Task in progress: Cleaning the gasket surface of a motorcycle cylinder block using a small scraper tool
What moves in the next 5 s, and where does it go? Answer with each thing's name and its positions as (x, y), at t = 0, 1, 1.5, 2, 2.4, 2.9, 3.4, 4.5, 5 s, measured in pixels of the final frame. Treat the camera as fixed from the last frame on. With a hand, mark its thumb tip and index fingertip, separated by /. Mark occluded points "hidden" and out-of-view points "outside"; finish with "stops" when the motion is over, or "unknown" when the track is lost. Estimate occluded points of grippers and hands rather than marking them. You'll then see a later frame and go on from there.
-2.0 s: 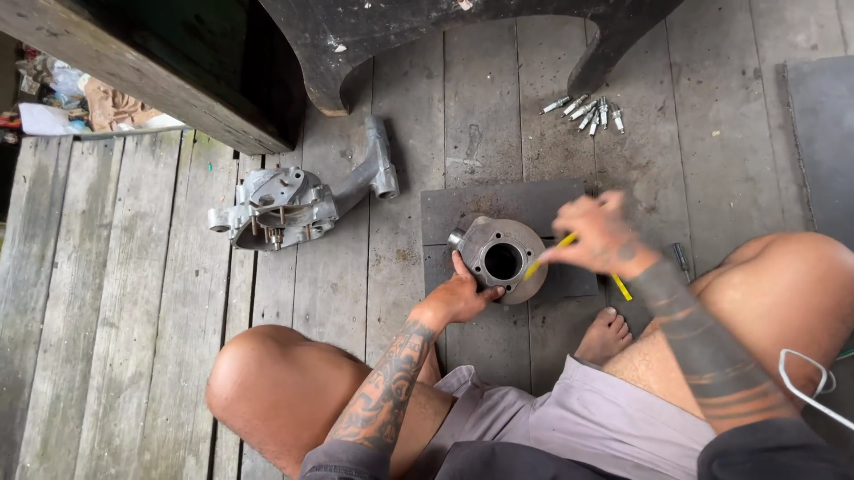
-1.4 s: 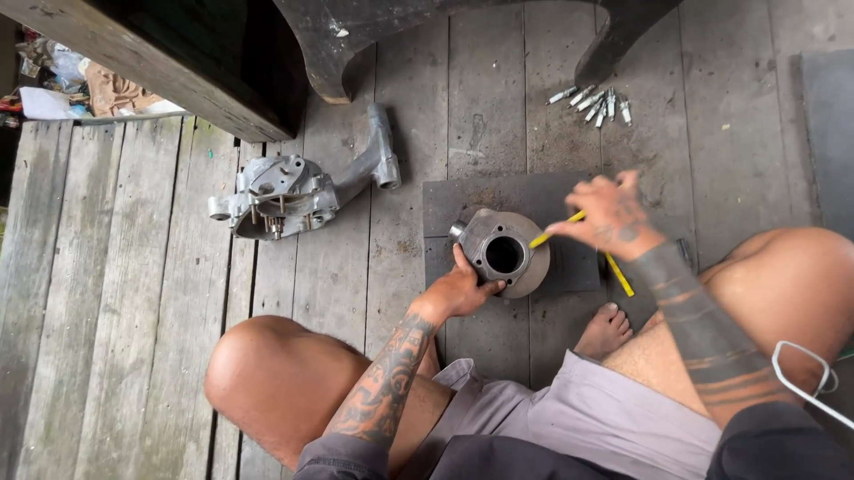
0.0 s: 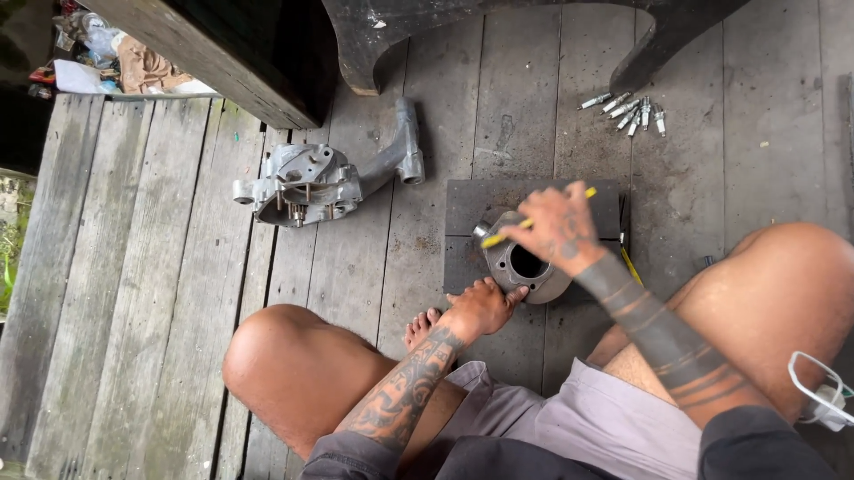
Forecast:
yellow scraper blade: (539, 217) (527, 239) (551, 213) (570, 201) (567, 205) (521, 240) (536, 218) (518, 237) (542, 207)
right hand: (502, 225)/(527, 220) (492, 245)/(518, 237) (508, 226)/(535, 217) (526, 215)/(552, 208) (525, 220)/(552, 212) (496, 252)/(519, 237) (501, 238)/(520, 231) (486, 259)/(501, 243) (502, 236)/(519, 224)

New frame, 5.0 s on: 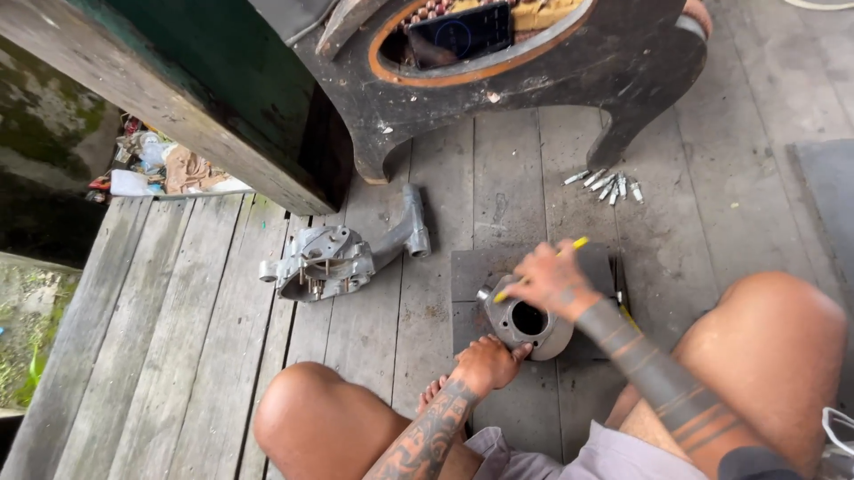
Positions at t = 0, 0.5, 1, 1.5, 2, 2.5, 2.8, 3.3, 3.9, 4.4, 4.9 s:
yellow scraper blade: (540, 269) (583, 255) (553, 266) (551, 274) (532, 292) (562, 261) (558, 261) (535, 287) (564, 265) (527, 299) (569, 259)
right hand: (505, 296)/(520, 285) (546, 272)/(563, 262) (515, 288)/(531, 282) (509, 290)/(528, 287) (499, 312)/(516, 302) (515, 280)/(533, 273) (511, 280)/(530, 278) (495, 296)/(514, 292) (519, 282)/(537, 278) (494, 309)/(513, 305) (520, 275)/(537, 270)

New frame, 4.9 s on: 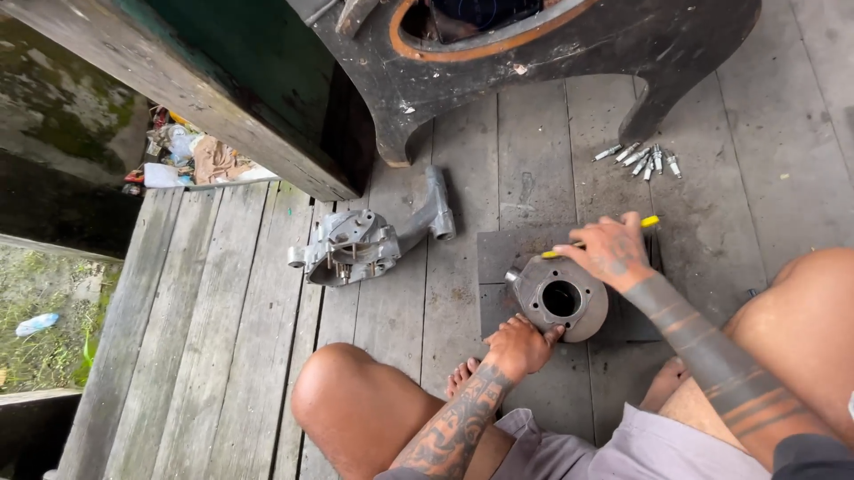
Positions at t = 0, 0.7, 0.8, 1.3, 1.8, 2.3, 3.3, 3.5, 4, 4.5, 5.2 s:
yellow scraper blade: (600, 237) (599, 239) (608, 239) (568, 265) (573, 256) (581, 253) (561, 273) (570, 262) (576, 253) (572, 267) (568, 271)
right hand: (549, 255)/(566, 249) (549, 256)/(569, 250) (564, 251)/(581, 242) (527, 275)/(546, 275) (529, 270)/(548, 265) (533, 271)/(551, 266) (518, 278)/(539, 279) (524, 272)/(543, 270) (528, 269)/(547, 265) (530, 277)/(549, 274) (527, 278)/(546, 275)

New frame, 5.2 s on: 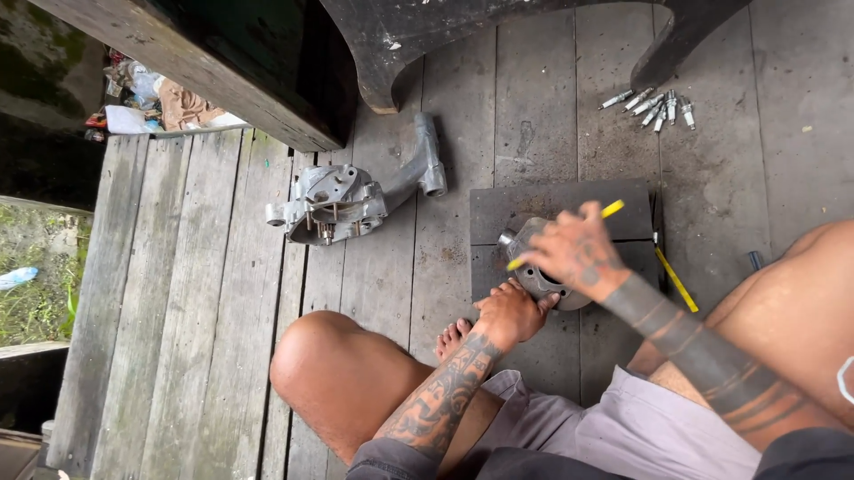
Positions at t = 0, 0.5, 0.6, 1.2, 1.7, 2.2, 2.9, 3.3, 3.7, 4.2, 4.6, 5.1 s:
yellow scraper blade: (566, 236) (583, 213) (586, 215) (588, 207) (561, 234) (581, 212) (568, 221) (569, 223) (584, 208) (558, 239) (567, 220) (561, 232)
right hand: (522, 245)/(542, 241) (526, 231)/(549, 229) (533, 227)/(555, 226) (531, 221)/(554, 221) (517, 238)/(539, 238) (531, 222)/(551, 221) (524, 229)/(542, 225) (521, 226)/(541, 226) (529, 220)/(550, 221) (515, 244)/(535, 246) (521, 234)/(540, 238) (514, 241)/(538, 241)

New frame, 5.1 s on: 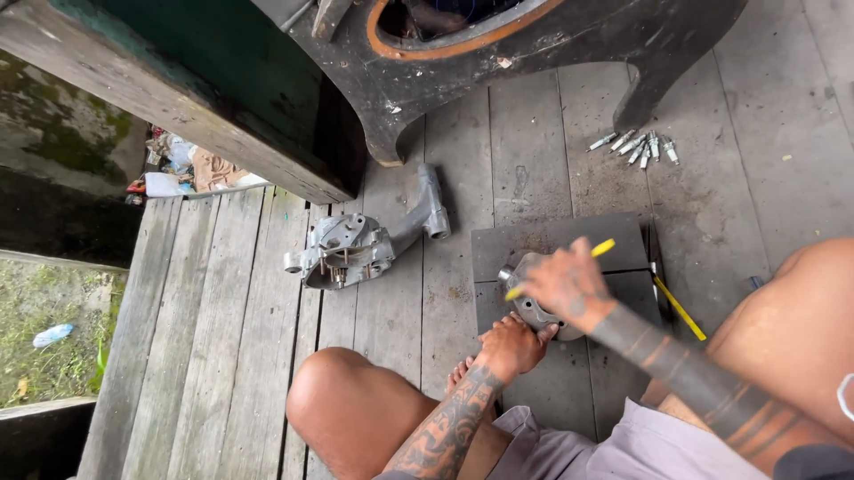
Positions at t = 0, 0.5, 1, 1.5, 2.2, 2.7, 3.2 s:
yellow scraper blade: (560, 269) (575, 250) (567, 269) (590, 242) (595, 239) (556, 273) (580, 239)
right hand: (516, 279)/(540, 278) (525, 268)/(549, 267) (523, 279)/(546, 277) (540, 262)/(562, 258) (549, 258)/(567, 254) (519, 287)/(538, 280) (532, 262)/(550, 259)

